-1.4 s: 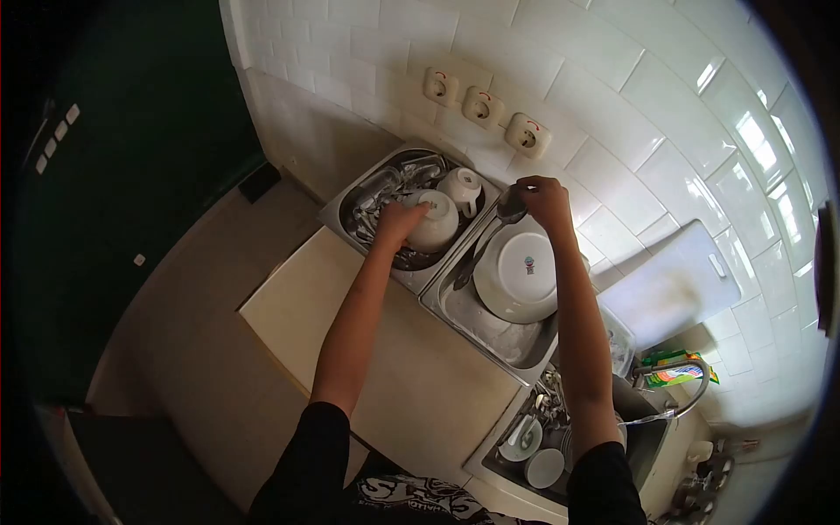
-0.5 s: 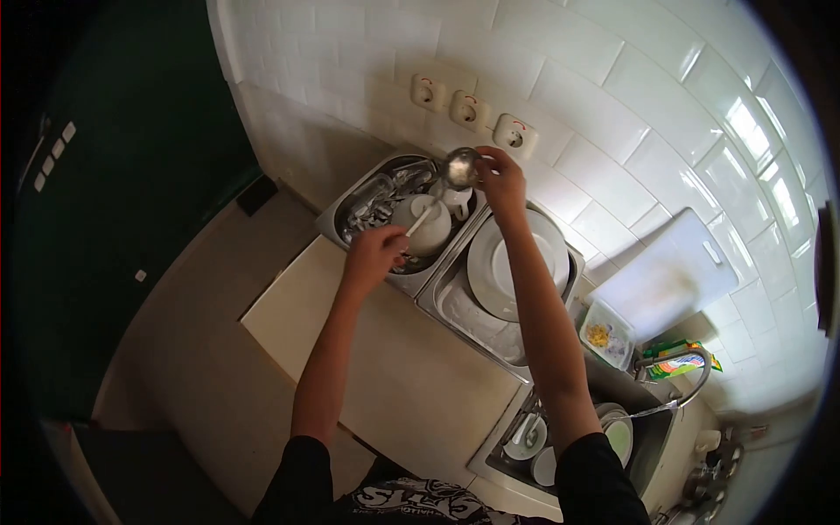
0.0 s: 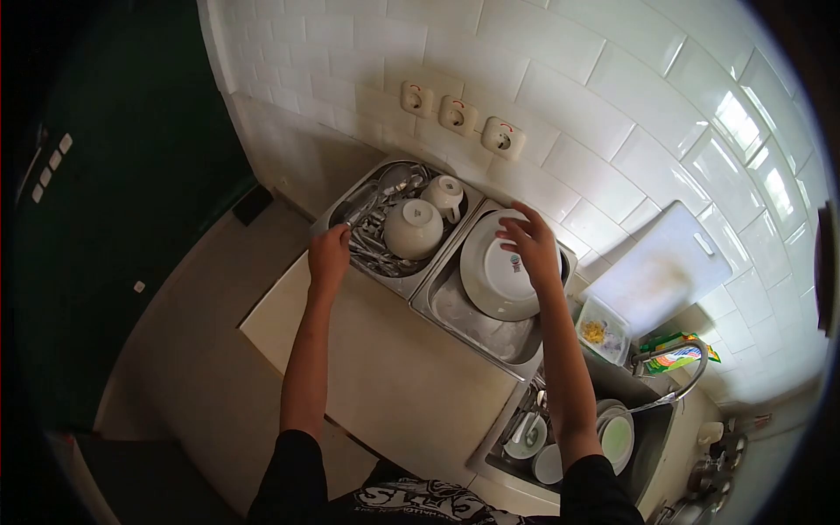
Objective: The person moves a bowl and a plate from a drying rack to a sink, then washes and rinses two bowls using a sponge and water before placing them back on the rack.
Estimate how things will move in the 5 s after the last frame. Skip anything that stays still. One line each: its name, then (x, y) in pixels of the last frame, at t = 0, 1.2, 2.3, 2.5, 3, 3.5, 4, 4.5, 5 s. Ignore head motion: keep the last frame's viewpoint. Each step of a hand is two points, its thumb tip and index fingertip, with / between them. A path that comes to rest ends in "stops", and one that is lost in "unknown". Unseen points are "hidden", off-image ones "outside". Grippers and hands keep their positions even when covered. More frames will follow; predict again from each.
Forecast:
metal ladle: (375, 198) (393, 194) hidden hidden hidden hidden hidden hidden hidden
white ceramic bowl: (549, 463) (549, 463) (546, 462) (542, 462) (589, 419) (584, 416) (586, 415) (590, 415) (597, 398)
left hand: (348, 232)/(345, 227) (364, 243)/(363, 232) (548, 449)/(551, 442) (553, 445)/(555, 443) (593, 404)/(588, 399) (583, 401)/(581, 401) (587, 401)/(585, 403) (595, 403)/(590, 393) (587, 413)/(604, 385)
right hand: (510, 222)/(512, 206) (619, 419)/(610, 414) (555, 477)/(552, 479) (545, 474)/(543, 476) (603, 426)/(593, 415) (601, 421)/(588, 415) (604, 418)/(587, 416) (610, 424)/(598, 417) (596, 432)/(592, 422)

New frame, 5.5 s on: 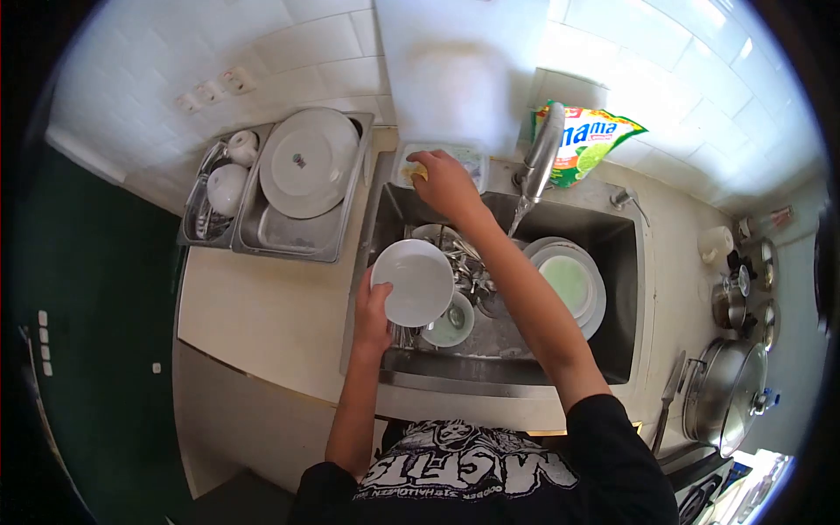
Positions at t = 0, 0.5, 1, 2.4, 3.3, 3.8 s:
white ceramic bowl: (412, 282) (406, 284) (387, 264) (424, 262) (429, 268) (428, 255)
yellow-green sponge: (416, 171) (417, 170) (417, 161) (409, 286) (411, 292) (412, 295)
left hand: (384, 286)/(389, 266) (380, 291)/(387, 274) (385, 295)/(363, 255) (384, 258)/(402, 258) (394, 256)/(410, 252) (386, 244)/(410, 242)
right hand: (417, 173)/(415, 157) (417, 167)/(410, 161) (420, 157)/(424, 150) (413, 289)/(411, 285) (449, 274)/(449, 271) (423, 302)/(416, 296)

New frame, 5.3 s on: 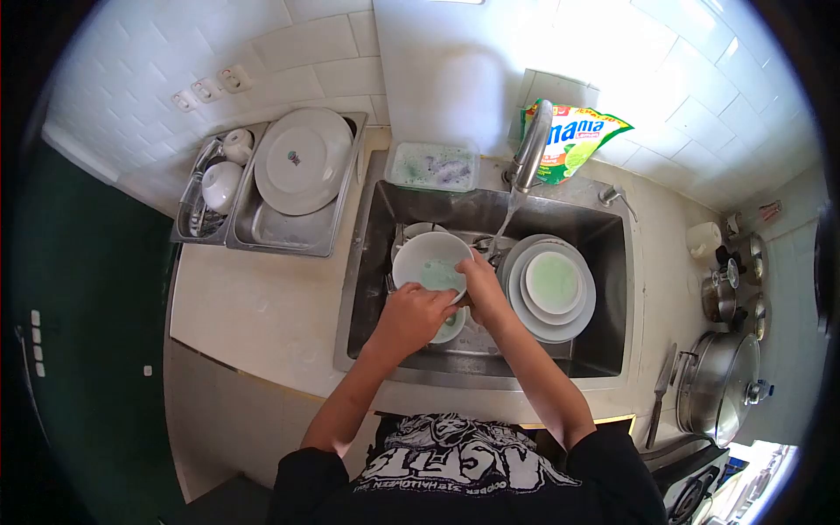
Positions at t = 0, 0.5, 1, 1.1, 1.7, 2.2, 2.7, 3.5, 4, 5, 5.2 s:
white ceramic bowl: (432, 266) (432, 278) (439, 259) (431, 276) (422, 241) (419, 269) (430, 257) (419, 261) (415, 242) (433, 274) (423, 278)
left hand: (452, 313)/(452, 292) (436, 288)/(439, 288) (417, 267)/(428, 259) (417, 270)/(428, 259) (376, 244)/(400, 230) (377, 257)/(399, 242) (397, 256)/(414, 242) (393, 263)/(409, 247) (387, 253)/(404, 236) (383, 263)/(406, 250) (381, 265)/(405, 251)
right hand: (461, 265)/(449, 250) (433, 243)/(431, 218) (421, 270)/(417, 234) (425, 244)/(428, 214) (444, 271)/(445, 239) (410, 239)/(398, 221) (455, 242)/(460, 207) (419, 240)/(421, 191) (406, 245)/(414, 200) (423, 233)/(412, 226) (431, 266)/(418, 245)

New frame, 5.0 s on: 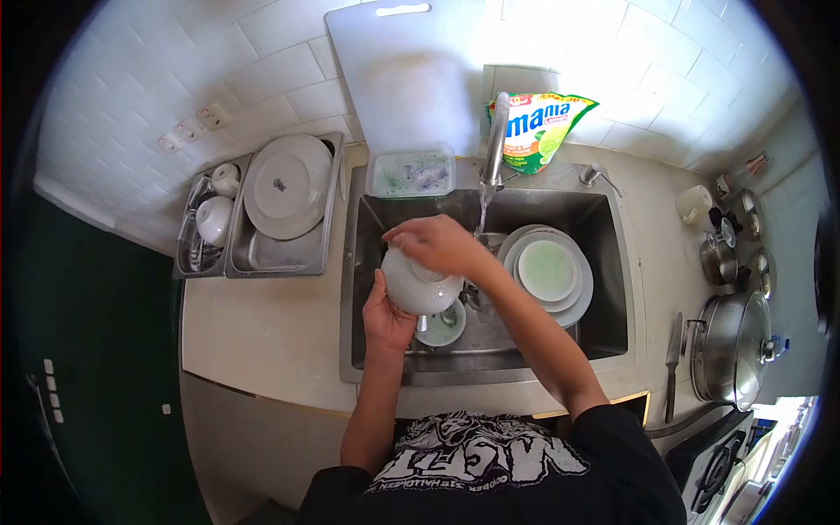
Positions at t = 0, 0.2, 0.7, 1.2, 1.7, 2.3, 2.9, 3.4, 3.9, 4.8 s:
white ceramic bowl: (421, 277) (412, 282) (421, 277) (453, 266) (466, 265) (468, 254) (471, 260) (474, 259) (472, 261) (469, 252)
left hand: (372, 272)/(392, 258) (370, 274)/(392, 258) (376, 278)/(395, 264) (416, 254)/(433, 247) (442, 244)/(456, 239) (434, 244)/(450, 240) (431, 249)/(449, 248) (454, 257)/(460, 248) (450, 266)/(455, 254) (450, 236)/(465, 241)
right hand: (402, 238)/(393, 233) (413, 268)/(398, 250) (383, 168)/(389, 160) (483, 235)/(467, 237) (458, 242)/(457, 229) (491, 276)/(482, 254) (492, 228)/(478, 236) (483, 305)/(485, 286) (459, 307)/(457, 287) (486, 256)/(476, 229)

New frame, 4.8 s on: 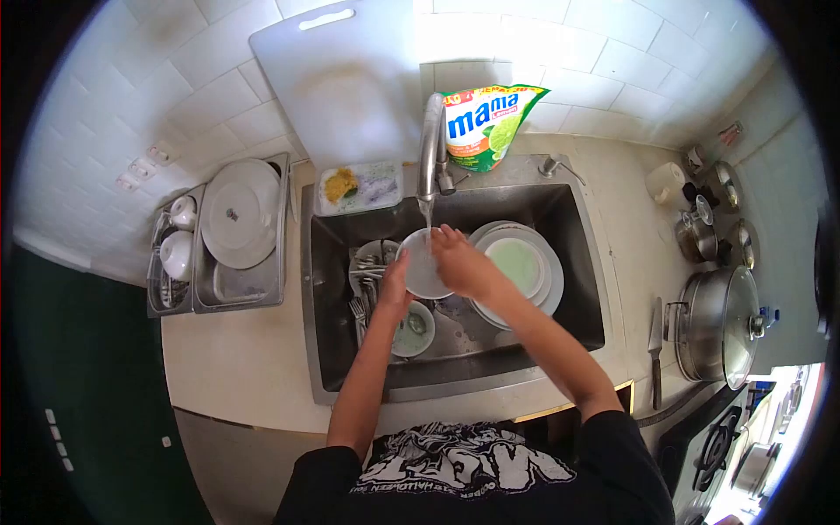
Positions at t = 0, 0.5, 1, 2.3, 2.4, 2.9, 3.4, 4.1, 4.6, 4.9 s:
white ceramic bowl: (425, 262) (435, 263) (434, 265) (429, 266) (426, 263) (428, 269) (426, 261) (443, 275) (435, 273) (430, 282)
left hand: (403, 249)/(421, 250) (412, 253)/(427, 255) (394, 250)/(415, 249) (414, 258)/(421, 251) (413, 256)/(421, 250) (400, 255)/(416, 250) (393, 253)/(419, 259) (420, 273)/(422, 262) (414, 268)/(418, 257) (407, 277)/(417, 264)
right hand: (443, 265)/(429, 238) (442, 305)/(449, 295) (458, 231)/(443, 232) (447, 233)/(439, 235) (441, 239)/(443, 232) (440, 244)/(435, 235) (422, 287)/(440, 238) (459, 314)/(452, 307) (449, 315)/(438, 307) (443, 319)/(433, 311)

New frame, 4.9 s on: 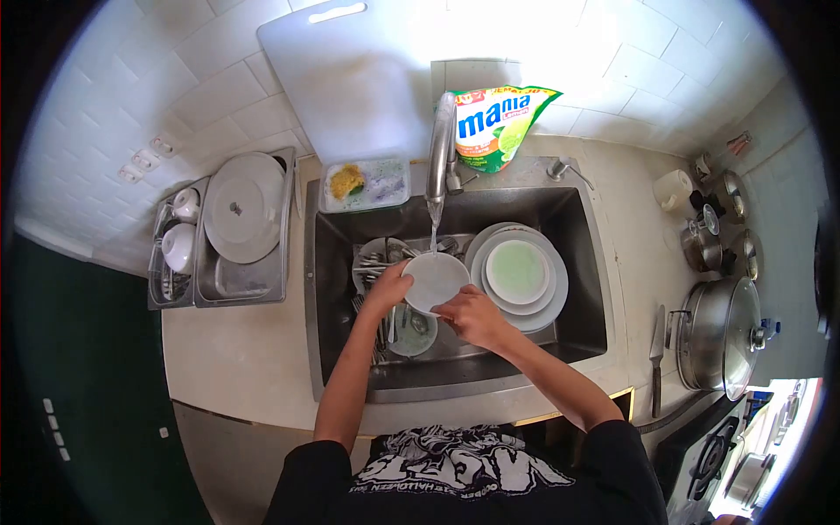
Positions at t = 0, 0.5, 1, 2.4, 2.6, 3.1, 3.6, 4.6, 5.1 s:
white ceramic bowl: (434, 282) (437, 266) (450, 279) (408, 330) (379, 327) (362, 330) (191, 266) (163, 245) (170, 246)
left hand: (412, 277)/(422, 264) (397, 253)/(415, 251) (410, 263)/(425, 265) (401, 344)/(400, 317) (367, 349)/(372, 321) (344, 346)/(342, 313) (216, 302)/(163, 262) (177, 254)/(147, 253) (183, 256)/(154, 254)
right hand: (447, 321)/(437, 312) (461, 239)/(451, 234) (457, 263)/(461, 262) (438, 312)/(408, 310) (413, 312)/(386, 305) (388, 324)/(375, 307) (179, 263)/(210, 229) (150, 257)/(167, 222) (157, 258)/(175, 224)

